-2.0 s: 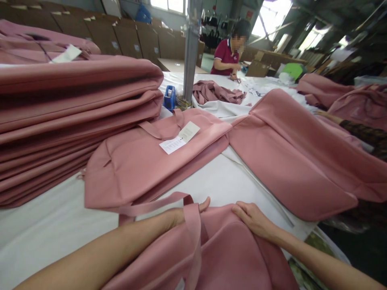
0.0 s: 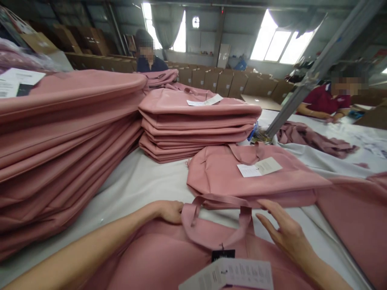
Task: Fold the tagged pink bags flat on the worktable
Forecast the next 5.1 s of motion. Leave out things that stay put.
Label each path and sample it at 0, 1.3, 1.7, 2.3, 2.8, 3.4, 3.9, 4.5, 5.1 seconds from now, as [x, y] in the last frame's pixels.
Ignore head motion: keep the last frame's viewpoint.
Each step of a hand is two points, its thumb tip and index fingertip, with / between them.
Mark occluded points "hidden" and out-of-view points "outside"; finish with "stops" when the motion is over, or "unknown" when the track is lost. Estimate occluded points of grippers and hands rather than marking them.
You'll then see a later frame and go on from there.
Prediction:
pink bag with handles and paper tags: [197, 254] hidden [196, 267] [203, 270] [205, 260] [211, 282] outside [205, 289] [201, 281]

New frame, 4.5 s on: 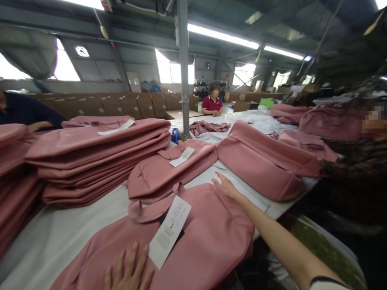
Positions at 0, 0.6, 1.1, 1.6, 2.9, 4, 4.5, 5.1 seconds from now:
pink bag with handles and paper tags: [166, 246] [161, 244] [158, 263] [147, 277] [177, 248] [180, 242] [179, 242] [162, 247]
left hand: [144, 276]/[145, 252] [147, 261]/[144, 239] outside/[197, 257] outside/[212, 254] [126, 259]/[117, 241] [129, 260]/[117, 243] outside [83, 257]/[67, 244]
right hand: [214, 180]/[216, 172] [228, 201]/[232, 196] [241, 252]/[227, 220] [219, 260]/[211, 231] [158, 256]/[152, 231] [169, 253]/[166, 231] [170, 250]/[166, 229] [160, 258]/[162, 228]

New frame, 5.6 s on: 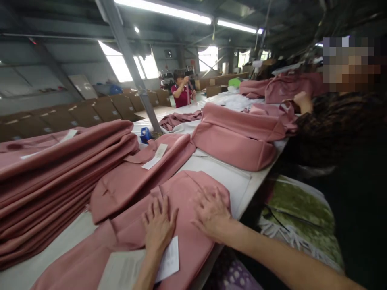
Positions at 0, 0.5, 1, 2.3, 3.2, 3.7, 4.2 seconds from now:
pink bag with handles and paper tags: [148, 238] [178, 221] [187, 210] [185, 195] [185, 191] [183, 196] [181, 196]
left hand: [172, 207]/[164, 195] [182, 196]/[174, 184] [206, 175]/[202, 179] [186, 169]/[191, 176] [182, 171]/[191, 176] [176, 167]/[178, 176] [177, 168]/[175, 178]
right hand: [189, 226]/[187, 206] [215, 215]/[209, 203] [220, 223]/[215, 211] [196, 167]/[203, 176] [190, 181]/[187, 180] [192, 176]/[189, 178] [192, 172]/[189, 175]

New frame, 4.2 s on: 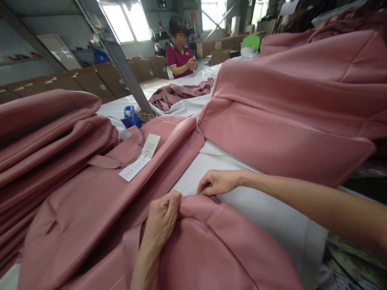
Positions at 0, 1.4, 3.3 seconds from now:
pink bag with handles and paper tags: [187, 262] [176, 278] outside
left hand: [178, 192]/[174, 210] [181, 188]/[184, 197] unknown
right hand: [206, 192]/[199, 197] [190, 190]/[209, 198] [217, 241]/[202, 219]

